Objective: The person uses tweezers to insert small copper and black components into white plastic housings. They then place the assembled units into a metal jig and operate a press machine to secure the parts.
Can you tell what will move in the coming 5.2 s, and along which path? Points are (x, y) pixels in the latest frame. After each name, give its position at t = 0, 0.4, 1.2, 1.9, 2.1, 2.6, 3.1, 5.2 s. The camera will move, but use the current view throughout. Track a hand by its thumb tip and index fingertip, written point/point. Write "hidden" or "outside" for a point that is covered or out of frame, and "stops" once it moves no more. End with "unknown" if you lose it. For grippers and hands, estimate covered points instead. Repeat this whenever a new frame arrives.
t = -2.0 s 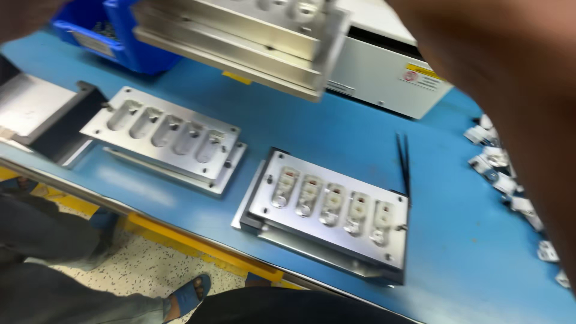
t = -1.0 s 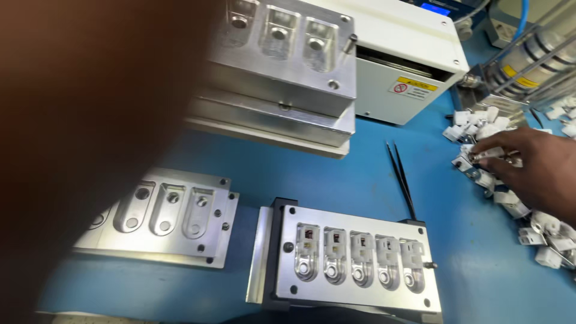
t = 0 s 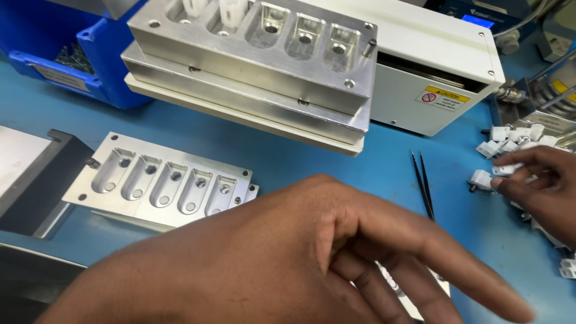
white plastic housing with metal tab: hidden (426, 305) hidden hidden (269, 7) (263, 30) hidden hidden
white plastic housing with metal tab: (481, 180) (479, 184) (312, 35) (309, 35) stops
white plastic housing with metal tab: hidden hidden hidden (499, 134) (502, 136) (470, 132) (456, 157) (339, 45)
left hand: outside/(476, 300) outside/(439, 279) (274, 5)/(268, 33) (309, 35)/(270, 58) (297, 32)/(253, 59) (445, 122)/(416, 91) (481, 191)/(451, 168) (292, 18)/(249, 24)
right hand: (488, 186)/(492, 164) (480, 197)/(479, 174) (323, 3)/(347, 4) (502, 75)/(517, 82) (499, 142)/(511, 134) (491, 136)/(492, 129) (532, 173)/(500, 162) outside

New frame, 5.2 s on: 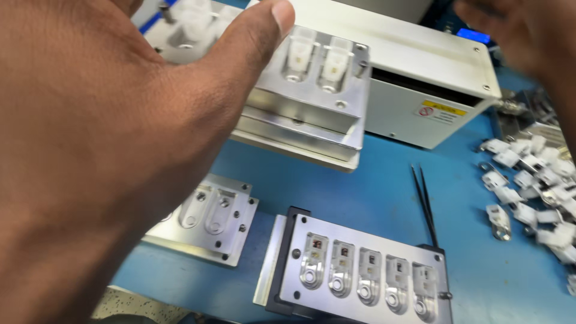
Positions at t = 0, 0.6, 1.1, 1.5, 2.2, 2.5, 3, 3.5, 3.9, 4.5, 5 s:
five-slot metal jig: (171, 207) (171, 207) (167, 207) (156, 202) outside outside outside stops
white plastic housing with metal tab: (498, 219) (498, 219) (498, 219) (498, 219) (498, 219) (498, 219) (479, 208) (516, 255) (498, 300) hidden hidden
white plastic housing with metal tab: hidden hidden hidden hidden hidden hidden (566, 207) (546, 181) (547, 320) (506, 295) (498, 306)
left hand: (286, 43)/(247, 48) (203, 244)/(181, 167) (200, 265)/(208, 161) (192, 259)/(198, 160) outside/(541, 293) outside/(472, 263) (477, 228)/(472, 186) (525, 288)/(504, 236) outside/(463, 284) (481, 304)/(489, 266) (464, 298)/(459, 272)
right hand: (485, 8)/outside (488, 254)/(468, 256) (487, 250)/(465, 253) (478, 249)/(456, 253) (540, 299)/(521, 293) outside (551, 199)/(542, 188) (541, 177)/(537, 167) (567, 320)/(539, 281) (503, 308)/(498, 277) (491, 304)/(488, 264)

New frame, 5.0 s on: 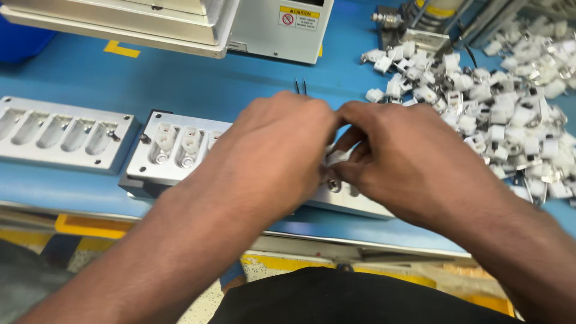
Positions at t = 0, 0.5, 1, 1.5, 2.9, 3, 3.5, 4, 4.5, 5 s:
white plastic housing with metal tab: hidden (312, 170) (321, 180) hidden hidden hidden hidden hidden hidden hidden
white plastic housing with metal tab: (375, 95) (369, 96) (396, 102) (392, 172) (357, 168) (359, 169) (356, 166) (354, 170) stops
white plastic housing with metal tab: hidden hidden hidden hidden (384, 169) (381, 174) (368, 174) stops
white plastic housing with metal tab: hidden hidden hidden hidden hidden hidden hidden (410, 109) (378, 181) (378, 179)
left hand: (314, 167)/(311, 149) (319, 172)/(305, 150) (322, 174)/(304, 154) (322, 180)/(313, 161) (353, 185)/(348, 158) (358, 184)/(354, 156) (363, 182)/(351, 156) (352, 183)/(349, 160) (352, 187)/(346, 162) (358, 181)/(357, 139)
right hand: (338, 169)/(342, 142) (374, 102)/(363, 77) (406, 99)/(400, 88) (392, 160)/(385, 174) (390, 166)/(390, 165) (378, 176)/(382, 172) (377, 164)/(376, 155) (413, 117)/(412, 108) (380, 167)/(387, 176) (359, 220)/(360, 145)

